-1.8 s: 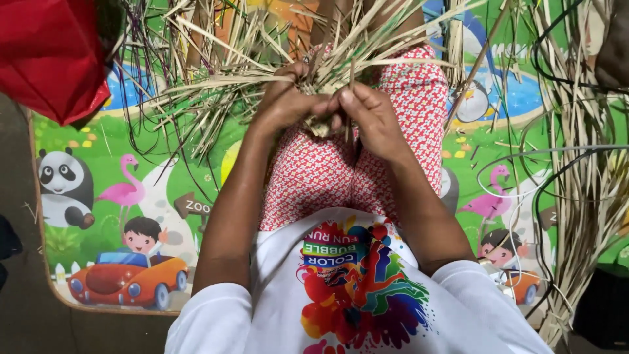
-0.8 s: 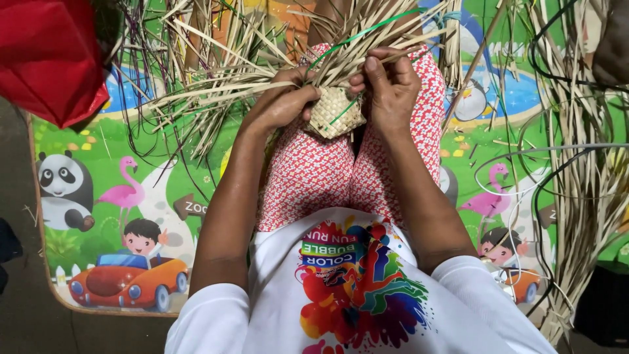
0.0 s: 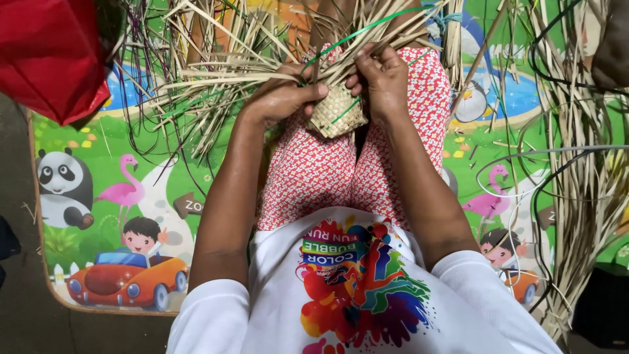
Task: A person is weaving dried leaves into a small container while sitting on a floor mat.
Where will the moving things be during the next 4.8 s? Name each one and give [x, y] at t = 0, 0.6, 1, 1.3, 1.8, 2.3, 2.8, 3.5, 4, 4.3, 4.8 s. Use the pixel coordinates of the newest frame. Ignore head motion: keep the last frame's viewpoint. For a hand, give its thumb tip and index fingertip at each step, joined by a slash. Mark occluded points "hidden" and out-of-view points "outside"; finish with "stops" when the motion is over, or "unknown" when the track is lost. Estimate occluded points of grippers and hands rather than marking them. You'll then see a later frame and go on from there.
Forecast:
small woven leaf container with loose strands: [334, 106] [329, 85] [327, 84] [325, 84] [327, 86] [326, 87] [326, 88] [324, 90] [323, 89] [326, 91] [329, 91]
left hand: [327, 93]/[324, 92] [290, 67]/[281, 31] [175, 129]/[163, 104] [231, 168]/[237, 155] [295, 73]/[296, 65] [75, 247]/[66, 246] [292, 101]/[296, 105] [296, 97]/[295, 108] [298, 95]/[295, 106] [304, 91]/[304, 99] [309, 109]/[301, 113]
right hand: [358, 56]/[361, 51] [349, 53]/[355, 49] [347, 50]/[352, 48] [346, 51]/[348, 48] [350, 51]/[352, 50] [345, 52]/[347, 52] [345, 53]/[347, 54] [346, 55]/[348, 55] [347, 56]/[348, 56] [357, 59]/[357, 61] [358, 61]/[358, 59]

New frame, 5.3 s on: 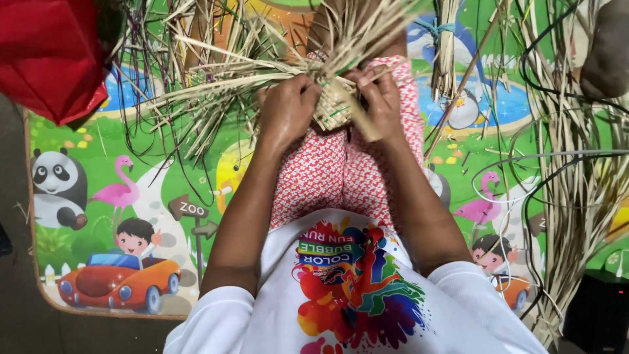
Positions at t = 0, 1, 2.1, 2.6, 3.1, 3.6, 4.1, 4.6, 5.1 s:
left hand: [317, 87]/[316, 97] [325, 85]/[320, 95] [322, 47]/[330, 62] [318, 49]/[326, 63] [312, 56]/[321, 63] [321, 84]/[324, 72] [318, 79]/[324, 70] [322, 73]/[324, 69] [328, 76]/[330, 58]
right hand: [365, 81]/[368, 83] [366, 56]/[366, 64] [446, 30]/[434, 33] [367, 57]/[363, 68] [420, 33]/[412, 42] [370, 57]/[366, 61] [352, 66]/[347, 70] [352, 69]/[351, 69] [348, 71]/[348, 69]

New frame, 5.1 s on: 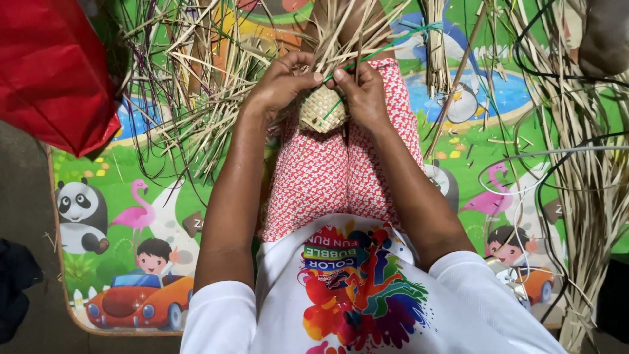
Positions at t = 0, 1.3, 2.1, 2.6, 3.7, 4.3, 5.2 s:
small woven leaf container with loose strands: [322, 104] [322, 107] [227, 51] [323, 87] [331, 96] [337, 92] [316, 99]
left hand: [317, 82]/[318, 64] [305, 81]/[293, 62] [70, 21]/outside [306, 71]/[290, 56] [97, 90]/[90, 59] [310, 83]/[314, 76] [301, 103]/[293, 92]
right hand: [336, 74]/[337, 73] [334, 65]/[335, 80] [464, 51]/[456, 52] [436, 136]/[436, 134] [354, 85]/[356, 71] [358, 83]/[358, 76] [332, 82]/[346, 69]

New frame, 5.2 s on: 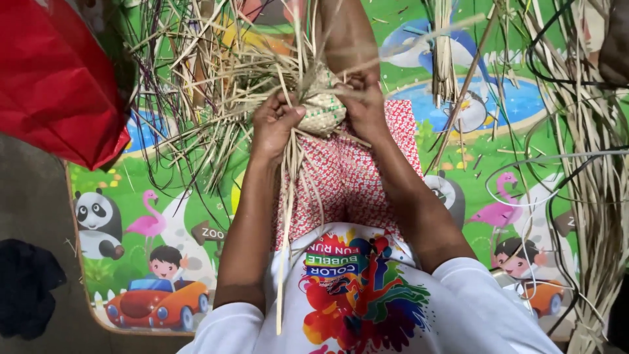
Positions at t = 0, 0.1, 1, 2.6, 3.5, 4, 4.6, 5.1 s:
small woven leaf container with loose strands: [318, 104] [320, 104] [335, 105] [341, 101] [338, 105] [336, 104] [315, 85] [330, 117]
left hand: [303, 109]/[295, 98] [308, 112]/[302, 101] [301, 104]/[306, 106] [183, 125]/[166, 128] [331, 123]/[328, 118] [329, 108]/[322, 107] [308, 62]/[303, 66] [332, 128]/[323, 123]
right hand: [334, 87]/[348, 73] [332, 87]/[352, 69] [320, 144]/[318, 135] [337, 136]/[341, 106] [313, 166]/[338, 128] [316, 164]/[330, 141] [352, 208]/[394, 150] [313, 172]/[334, 92]

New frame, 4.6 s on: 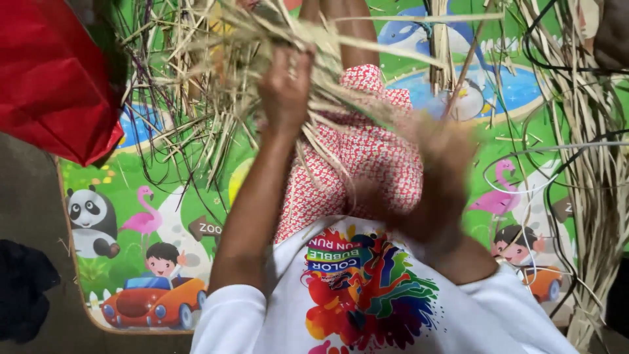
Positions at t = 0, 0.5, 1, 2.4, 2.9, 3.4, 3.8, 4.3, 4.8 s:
small woven leaf container with loose strands: [310, 79] [325, 112] [332, 119] [331, 115] [331, 116] [336, 115] stops
left hand: [302, 55]/[297, 59] [327, 123]/[318, 117] [324, 116]/[325, 109] [267, 138]/[261, 141] [321, 125]/[327, 120] [321, 126]/[324, 126] [319, 127]/[325, 125] [327, 126]/[330, 124] [325, 123]/[326, 125]
right hand: [349, 202]/[392, 142] [308, 167]/[328, 86] [326, 157]/[348, 94] [320, 152]/[344, 93] [320, 152]/[346, 94] [318, 144]/[344, 98] [330, 140]/[339, 142] [358, 89]/[354, 97] [338, 134]/[348, 139]

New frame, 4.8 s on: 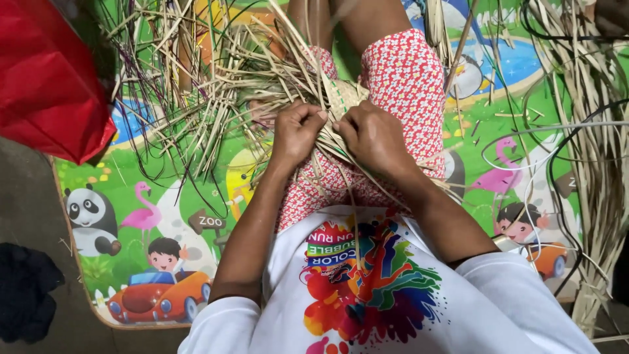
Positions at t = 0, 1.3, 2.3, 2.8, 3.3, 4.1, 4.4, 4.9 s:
left hand: [323, 116]/[324, 118] [325, 116]/[324, 119] [217, 158]/[215, 159] [315, 113]/[318, 108] [317, 121]/[320, 118] [318, 118]/[321, 118] [323, 116]/[325, 116] [322, 118]/[320, 122]
right hand: [337, 127]/[348, 132] [335, 106]/[330, 98] [308, 147]/[338, 79] [306, 148]/[340, 80] [323, 93]/[323, 98] [330, 141]/[331, 129] [332, 120]/[335, 129] [338, 114]/[341, 118]

